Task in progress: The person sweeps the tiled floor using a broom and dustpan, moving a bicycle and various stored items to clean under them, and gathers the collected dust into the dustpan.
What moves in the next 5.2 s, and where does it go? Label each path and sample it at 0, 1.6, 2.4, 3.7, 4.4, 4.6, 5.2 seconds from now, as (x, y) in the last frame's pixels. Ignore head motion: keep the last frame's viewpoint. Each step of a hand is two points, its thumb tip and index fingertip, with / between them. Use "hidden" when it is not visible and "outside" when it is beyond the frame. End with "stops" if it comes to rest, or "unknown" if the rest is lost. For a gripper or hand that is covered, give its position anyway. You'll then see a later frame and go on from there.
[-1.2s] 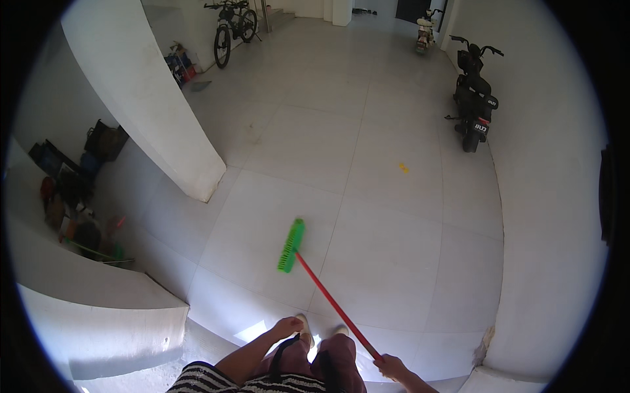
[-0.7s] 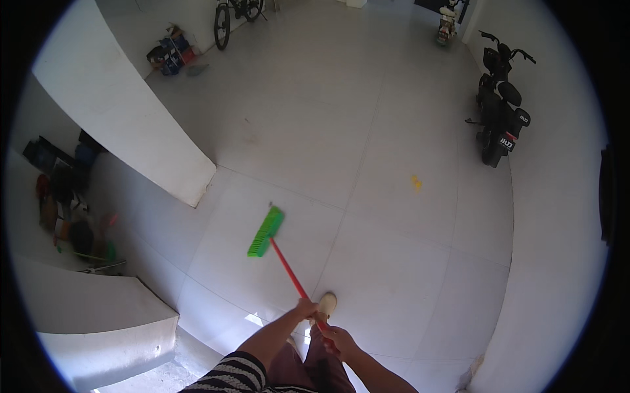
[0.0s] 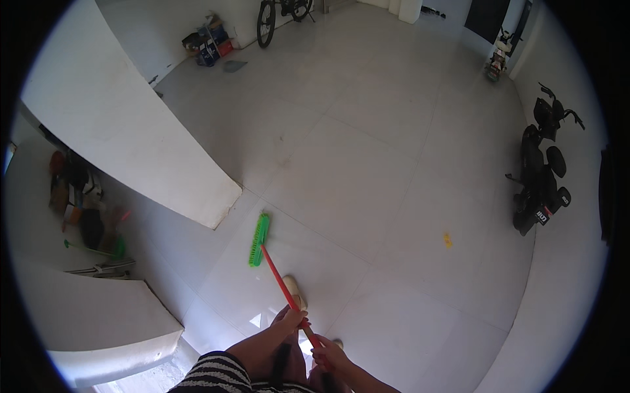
green broom with red handle: (281, 282) (311, 145) (306, 112) (263, 68) (269, 46) (303, 46) (294, 33)
left hand: (309, 311)/(306, 314) (347, 183)/(344, 185) (320, 140)/(318, 144) (281, 82)/(282, 85) (286, 59)/(286, 61) (315, 53)/(315, 56) (308, 41)/(308, 41)
right hand: (314, 352)/(312, 340) (341, 151)/(343, 155) (298, 112)/(307, 121) (281, 58)/(282, 63) (283, 32)/(285, 39) (306, 36)/(310, 42) (311, 27)/(312, 32)

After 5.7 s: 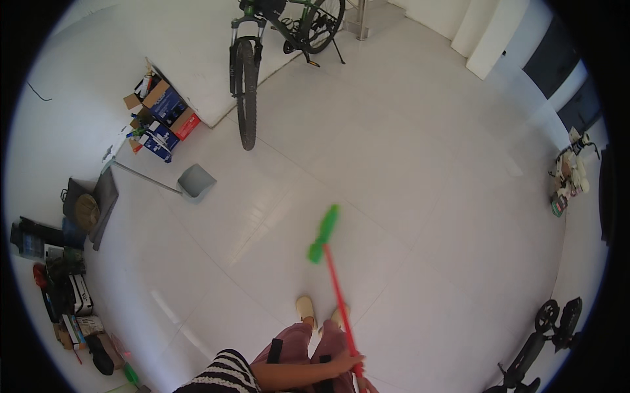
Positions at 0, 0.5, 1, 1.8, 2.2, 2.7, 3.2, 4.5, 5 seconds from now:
green broom with red handle: (337, 287) (361, 229) (296, 186) (321, 98) (309, 64) (287, 70) (311, 91) (315, 98) (340, 116)
left hand: (364, 354)/(361, 359) (388, 282)/(387, 289) (346, 222)/(348, 226) (342, 133)/(338, 140) (322, 86)/(316, 90) (294, 87)/(288, 89) (334, 120)/(327, 125) (336, 128)/(332, 132) (352, 149)/(349, 156)
right hand: outside/(372, 378) (397, 315)/(396, 296) (373, 232)/(362, 217) (339, 135)/(342, 134) (324, 80)/(323, 83) (295, 81)/(293, 84) (332, 100)/(335, 102) (339, 114)/(341, 122) (343, 139)/(351, 139)

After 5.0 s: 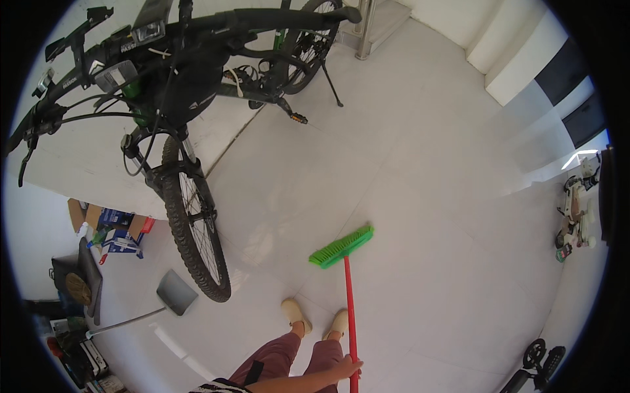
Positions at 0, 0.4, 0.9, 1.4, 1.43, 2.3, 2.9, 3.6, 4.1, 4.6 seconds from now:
green broom with red handle: (350, 300) (316, 280) (343, 209) (412, 171) (421, 169) (416, 83) (388, 35) (390, 49) (416, 62) (392, 34)
left hand: (361, 362)/(357, 361) (343, 333)/(339, 336) (367, 270)/(366, 275) (430, 222)/(426, 225) (439, 222)/(434, 224) (454, 121)/(451, 126) (405, 55)/(405, 58) (417, 72)/(416, 75) (447, 83)/(447, 88) (413, 50)/(414, 55)
right hand: outside (350, 392)/(355, 376) (398, 322)/(396, 303) (447, 260)/(444, 251) (455, 259)/(452, 251) (491, 128)/(483, 125) (430, 45)/(426, 50) (444, 54)/(439, 60) (470, 62)/(466, 67) (439, 42)/(435, 47)

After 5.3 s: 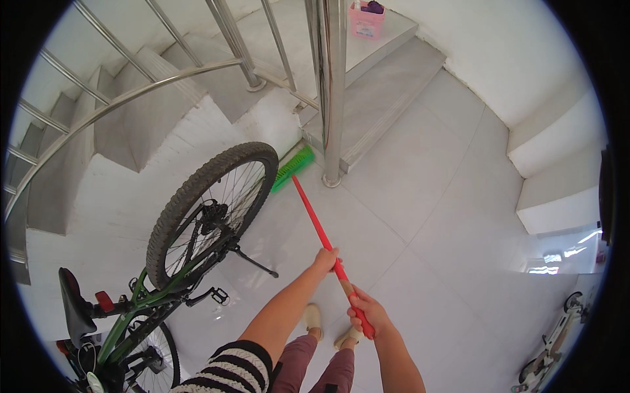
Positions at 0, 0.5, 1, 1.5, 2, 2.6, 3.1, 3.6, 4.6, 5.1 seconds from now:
green broom with red handle: (319, 227) (313, 266) (393, 308) (334, 310) (389, 314) (437, 286) (476, 211) (473, 179) (498, 88) (452, 57)
left hand: (339, 251)/(338, 256) (338, 309)/(337, 311) (393, 365)/(390, 366) (344, 347)/(342, 347) (396, 335)/(394, 337) (447, 336)/(443, 339) (492, 249)/(492, 256) (495, 207)/(496, 211) (544, 121)/(547, 127) (479, 78)/(483, 83)
right hand: (355, 301)/(350, 291) (355, 365)/(356, 348) outside outside/(364, 384) (425, 374)/(418, 370) (470, 380)/(467, 361) (527, 268)/(517, 260) (540, 203)/(525, 199) (577, 114)/(564, 115) (518, 55)/(507, 58)

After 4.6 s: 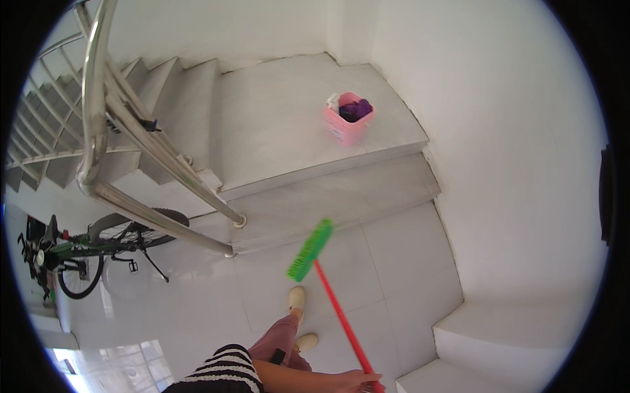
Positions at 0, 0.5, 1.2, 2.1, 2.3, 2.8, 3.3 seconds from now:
green broom with red handle: (336, 305) (315, 235) (322, 198) (352, 191) (360, 190) (342, 199) (353, 188)
left hand: (379, 376)/(381, 382) (356, 270)/(358, 278) (342, 236)/(342, 247) (305, 270)/(311, 270) (315, 240)/(319, 245) (371, 160)/(371, 170) (368, 203)/(365, 218)
right hand: outside (378, 303)/(374, 287) (394, 236)/(387, 234) (424, 217)/(414, 223) (424, 223)/(414, 225) (413, 229)/(408, 239) (419, 213)/(408, 217)

